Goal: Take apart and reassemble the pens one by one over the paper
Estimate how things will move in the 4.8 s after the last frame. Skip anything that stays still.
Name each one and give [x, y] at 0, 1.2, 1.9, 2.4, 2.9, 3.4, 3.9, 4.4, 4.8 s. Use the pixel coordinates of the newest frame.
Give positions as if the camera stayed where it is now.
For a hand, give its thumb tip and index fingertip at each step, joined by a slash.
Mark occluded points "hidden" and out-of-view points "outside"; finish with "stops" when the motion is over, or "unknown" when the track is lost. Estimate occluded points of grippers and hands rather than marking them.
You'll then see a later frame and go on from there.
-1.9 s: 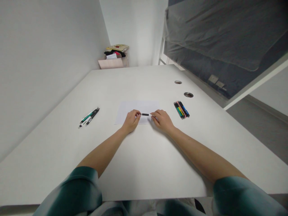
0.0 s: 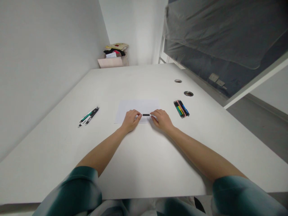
white pen with black grip: [150, 115] [160, 110] [153, 115] [150, 115] [151, 113] stops
thin ink refill: hidden [136, 107] [140, 110] [144, 116] [147, 117] [150, 117] [153, 116] stops
left hand: [141, 116]/[141, 117] [131, 110]/[132, 110] [134, 112]/[136, 112] [141, 116]/[142, 117] [143, 118]/[144, 118] [138, 117]/[140, 116] [139, 119]/[139, 112] [140, 121]/[136, 112] [140, 121]/[136, 112]
right hand: [152, 117]/[149, 115] [161, 112]/[158, 110] [157, 115]/[153, 112] [151, 118]/[149, 117] [149, 119]/[148, 117] [150, 120]/[150, 120] [152, 117]/[152, 115] [155, 119]/[157, 111] [155, 118]/[157, 111]

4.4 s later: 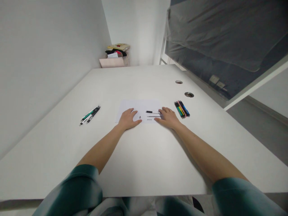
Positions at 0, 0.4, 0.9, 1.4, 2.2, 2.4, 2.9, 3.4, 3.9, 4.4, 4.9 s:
thin ink refill: [154, 117] [154, 117] [154, 117] [150, 116] [150, 118] stops
left hand: [141, 121]/[137, 112] [140, 120]/[136, 112] [140, 120]/[136, 112] [145, 123]/[148, 119] [142, 120]/[143, 121] [142, 120]/[143, 120] [143, 119]/[145, 119] [142, 119]/[142, 114] [142, 118]/[144, 117] stops
right hand: [155, 119]/[158, 111] [155, 118]/[158, 111] [155, 118]/[157, 111] [152, 117]/[150, 116] [152, 118]/[151, 119] stops

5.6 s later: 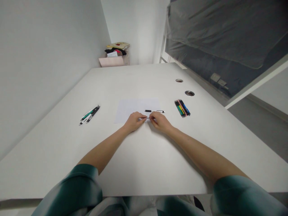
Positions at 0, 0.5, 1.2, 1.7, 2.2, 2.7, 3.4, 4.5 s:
thin ink refill: [148, 118] [148, 118] [145, 117] [141, 113] [142, 113] hidden hidden hidden
left hand: [145, 119]/[148, 118] [146, 119]/[147, 120] [141, 117]/[143, 118] [138, 113]/[139, 114] [138, 114]/[140, 114] [142, 116]/[145, 114] stops
right hand: [152, 119]/[150, 120] [151, 120]/[150, 121] [157, 114]/[154, 111] [160, 112]/[157, 111] [158, 113]/[156, 112] [153, 117]/[150, 115] stops

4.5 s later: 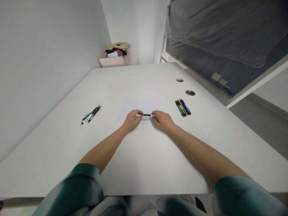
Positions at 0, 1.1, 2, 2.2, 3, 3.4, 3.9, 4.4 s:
white pen with black grip: [151, 115] [151, 115] [151, 116] [151, 116] [153, 111] [152, 110] [160, 112] [172, 110]
right hand: [153, 118]/[151, 115] [153, 117]/[151, 115] [153, 117]/[151, 116] [153, 117]/[151, 116] [164, 104]/[159, 107] [164, 105]/[159, 107] [155, 110]/[152, 111] [162, 110]/[163, 111]

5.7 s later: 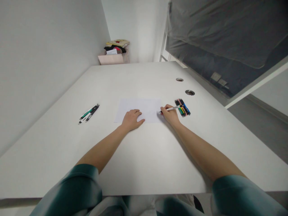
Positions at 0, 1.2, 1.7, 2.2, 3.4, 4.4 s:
white pen with black grip: [171, 109] [165, 112] [155, 114] [154, 113] [178, 108] [177, 109]
left hand: [144, 120]/[142, 115] [144, 118]/[143, 112] [146, 117]/[147, 117] [144, 117]/[145, 116] [132, 118]/[133, 113] [132, 118]/[134, 115]
right hand: [162, 109]/[164, 113] [161, 108]/[161, 110] [169, 101]/[155, 113] [169, 101]/[157, 110] [179, 111]/[179, 113] [181, 111]/[182, 108]

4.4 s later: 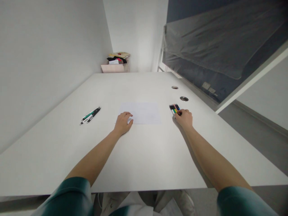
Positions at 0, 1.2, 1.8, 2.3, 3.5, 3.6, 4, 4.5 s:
black pen: [94, 115] [94, 115] [94, 115] [95, 112] [132, 112] [137, 113] [144, 112] [145, 112]
left hand: [132, 120]/[133, 117] [132, 122]/[132, 120] [106, 112]/[106, 111] [95, 116]/[93, 115] [134, 114]/[131, 113] [139, 116]/[135, 115] [136, 115]/[135, 114] [136, 117]/[134, 115]
right hand: [177, 114]/[177, 113] [157, 120]/[155, 121] [158, 119]/[158, 120] [159, 118]/[158, 120] [154, 120]/[152, 119] [151, 120]/[148, 119] [153, 118]/[153, 116] [155, 116]/[155, 115]

